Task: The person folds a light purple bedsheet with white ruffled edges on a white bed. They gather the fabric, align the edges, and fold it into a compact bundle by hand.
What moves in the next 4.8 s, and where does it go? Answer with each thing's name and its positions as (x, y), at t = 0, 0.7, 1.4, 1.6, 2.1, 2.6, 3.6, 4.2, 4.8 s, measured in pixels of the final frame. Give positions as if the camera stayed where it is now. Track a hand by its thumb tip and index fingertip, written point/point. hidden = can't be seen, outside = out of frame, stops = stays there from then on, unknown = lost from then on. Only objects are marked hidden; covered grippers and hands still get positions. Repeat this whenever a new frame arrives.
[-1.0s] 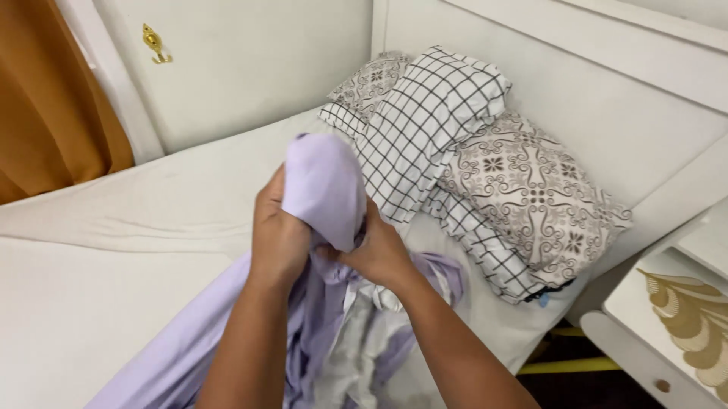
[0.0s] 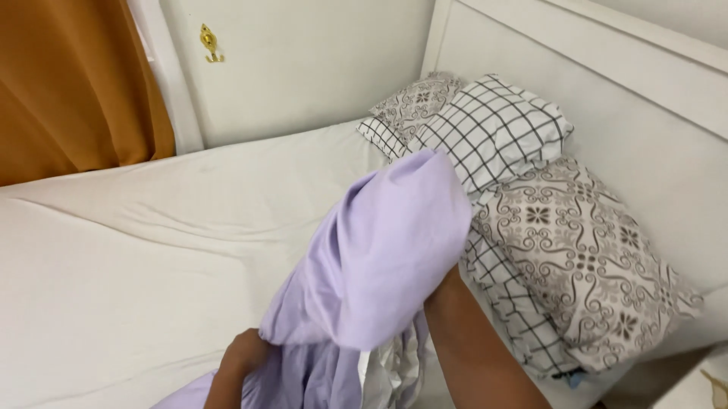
light purple bedsheet with white ruffles: (358, 278) (351, 194) (340, 299) (342, 306) (327, 323) (300, 348) (301, 353) (290, 365) (337, 363)
left hand: (281, 349)/(272, 346) (284, 128)/(286, 110) (332, 295)/(314, 282) (335, 289)/(316, 280) (294, 244)/(287, 239) (119, 292)/(124, 295) (290, 317)/(288, 319) (395, 284)/(397, 277) (350, 314)/(347, 302)
right hand: (435, 194)/(428, 172) (473, 175)/(473, 160) (478, 192)/(489, 179) (456, 199)/(459, 191) (409, 245)/(407, 223) (603, 224)/(604, 231) (617, 245)/(612, 250) (397, 290)/(389, 280) (471, 225)/(467, 218)

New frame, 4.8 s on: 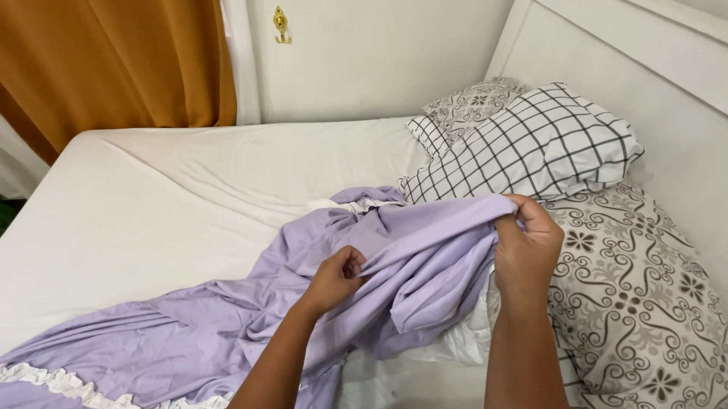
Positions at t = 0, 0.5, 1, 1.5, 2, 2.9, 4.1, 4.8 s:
light purple bedsheet with white ruffles: (341, 312) (335, 296) (330, 301) (335, 318) (331, 317) (337, 300) (342, 306) (338, 314)
left hand: (364, 277)/(364, 267) (304, 232)/(303, 230) (325, 195)/(322, 194) (396, 232)/(395, 225) (352, 284)/(354, 279) (323, 214)/(323, 208) (332, 291)/(328, 280) (387, 213)/(393, 213)
right hand: (495, 203)/(493, 196) (501, 206)/(501, 198) (490, 216)/(507, 191) (399, 240)/(397, 229) (423, 219)/(422, 214) (421, 230)/(426, 190) (464, 211)/(470, 201) (390, 241)/(397, 204)

